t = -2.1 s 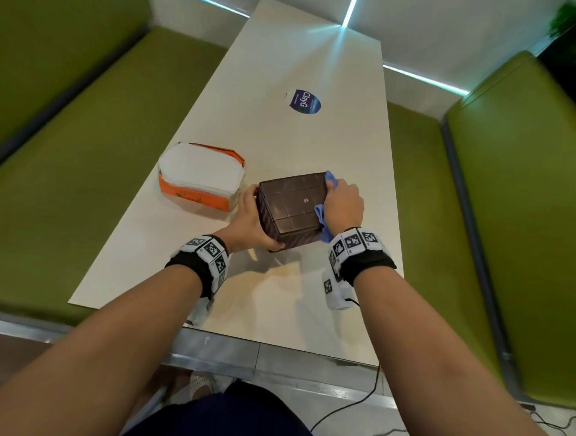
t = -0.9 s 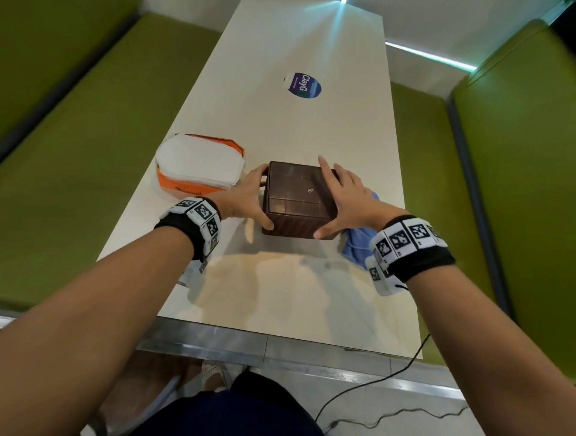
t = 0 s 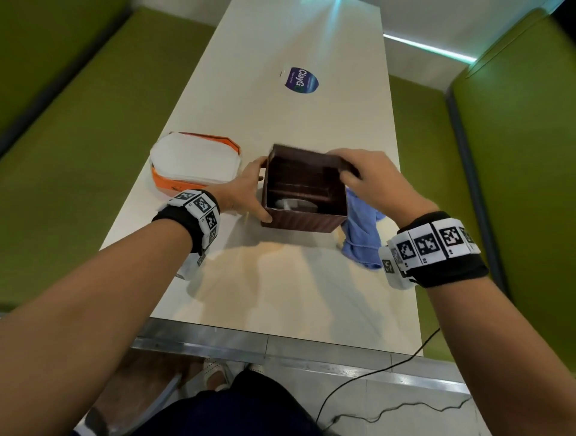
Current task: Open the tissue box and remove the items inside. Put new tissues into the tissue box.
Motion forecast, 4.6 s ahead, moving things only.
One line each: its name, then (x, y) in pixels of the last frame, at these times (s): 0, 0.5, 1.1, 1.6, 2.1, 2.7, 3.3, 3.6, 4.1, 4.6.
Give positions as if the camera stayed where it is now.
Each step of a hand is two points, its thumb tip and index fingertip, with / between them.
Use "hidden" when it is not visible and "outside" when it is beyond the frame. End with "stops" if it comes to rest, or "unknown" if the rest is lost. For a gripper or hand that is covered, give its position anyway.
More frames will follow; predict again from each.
flat brown tissue box lid: (311, 156) (301, 281) (299, 293) (283, 302) stops
stack of white tissues: (194, 158) (194, 158) (194, 158) (199, 163) (208, 177) (207, 175) (200, 164) (198, 140) (273, 154) (316, 183)
left hand: (273, 221)/(268, 163) (261, 216)/(265, 192) (207, 241)/(216, 222) (190, 158)/(203, 146) (201, 168)/(203, 159) (206, 193)/(202, 163) (195, 185)/(188, 163) (182, 135)/(168, 110) (232, 136)/(208, 117) (301, 177)/(301, 182)
right hand: (343, 174)/(325, 157) (323, 249)/(308, 240) (312, 252)/(308, 249) (212, 178)/(207, 161) (208, 192)/(210, 195) (206, 189)/(213, 154) (205, 182)/(219, 167) (207, 144)/(227, 139) (298, 143)/(307, 142) (325, 185)/(332, 181)

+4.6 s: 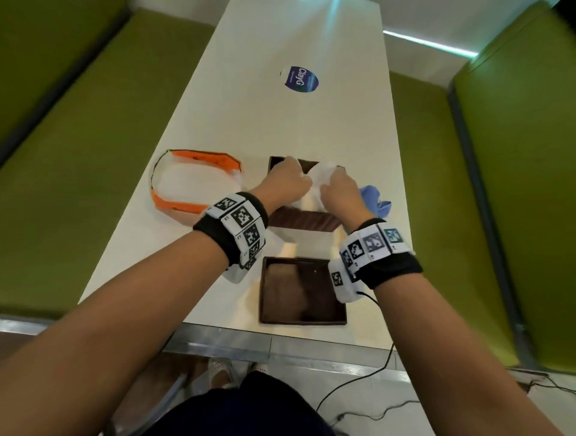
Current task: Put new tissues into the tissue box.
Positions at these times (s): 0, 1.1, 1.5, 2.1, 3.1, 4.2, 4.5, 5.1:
stack of white tissues: (317, 183) (295, 195) (295, 195) (295, 195) (295, 195) (295, 195) (295, 195) hidden
stack of white tissues: (193, 183) (193, 183) (202, 181) (184, 200) (177, 168) (260, 137) (301, 137) (313, 166)
orange tissue wrapper: (196, 185) (196, 185) (196, 185) (181, 211) (201, 195) stops
left hand: (302, 177)/(302, 182) (209, 158)/(224, 163) (207, 197)/(203, 183) (201, 219)/(205, 196) (194, 174)/(192, 135) (237, 108)/(247, 124) (262, 118)/(246, 120) (281, 147)/(272, 142)
right hand: (327, 184)/(333, 180) (235, 182)/(227, 167) (206, 206)/(210, 204) (205, 214)/(209, 183) (218, 167)/(233, 148) (294, 133)/(285, 132) (324, 132)/(324, 126) (349, 145)/(346, 158)

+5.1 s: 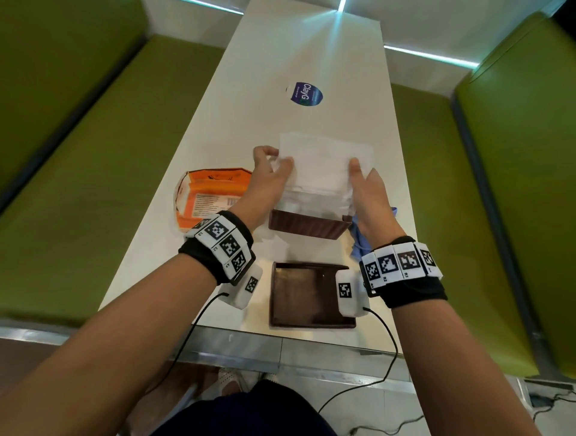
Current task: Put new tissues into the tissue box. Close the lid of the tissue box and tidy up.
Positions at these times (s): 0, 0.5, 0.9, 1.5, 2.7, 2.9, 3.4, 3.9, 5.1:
brown woven tissue box: (309, 220) (309, 220) (309, 220) (309, 220) (309, 220) (309, 220) (309, 220) (309, 220) (310, 206)
flat brown tissue box lid: (312, 295) (312, 295) (312, 295) (312, 295) (312, 295) (312, 295) (313, 295) (318, 280) (313, 189)
stack of white tissues: (320, 173) (318, 175) (315, 189) (311, 187) (312, 197) (315, 195) (310, 195) (310, 195) hidden
left hand: (288, 156)/(280, 152) (280, 174)/(298, 154) (298, 188)/(296, 166) (292, 198)/(293, 184) (292, 199)/(298, 182) (307, 203)/(310, 178) (286, 325)/(283, 310) (270, 284)/(281, 282) (288, 173)/(277, 158)
right hand: (353, 153)/(351, 166) (359, 178)/(351, 148) (327, 198)/(329, 175) (323, 208)/(324, 188) (331, 207)/(327, 197) (329, 199)/(329, 183) (340, 304)/(339, 304) (364, 300)/(362, 291) (341, 184)/(348, 183)

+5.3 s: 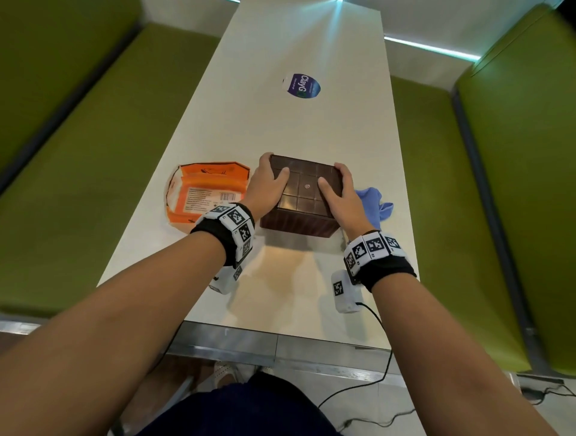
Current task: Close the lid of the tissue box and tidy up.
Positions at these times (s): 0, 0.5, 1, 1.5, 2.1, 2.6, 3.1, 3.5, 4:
brown woven tissue box: (302, 202) (300, 202) (300, 205) (300, 204) (324, 200) (319, 205) (300, 202) stops
flat brown tissue box lid: (306, 186) (303, 187) (302, 188) (300, 195) (338, 235) hidden hidden hidden hidden
left hand: (286, 168)/(271, 155) (284, 166)/(268, 160) (281, 162)/(275, 181) (273, 165)/(277, 177) (320, 237)/(299, 164) (306, 269)/(281, 176) (278, 193)/(276, 182) (272, 189)/(274, 177) (267, 216)/(254, 191)
right hand: (320, 177)/(334, 164) (317, 180)/(316, 183) (322, 182)/(324, 179) (319, 183)/(331, 177) (393, 185)/(336, 197) (355, 206)/(340, 198) (331, 201)/(338, 193) (333, 197)/(340, 189) (316, 181)/(315, 171)

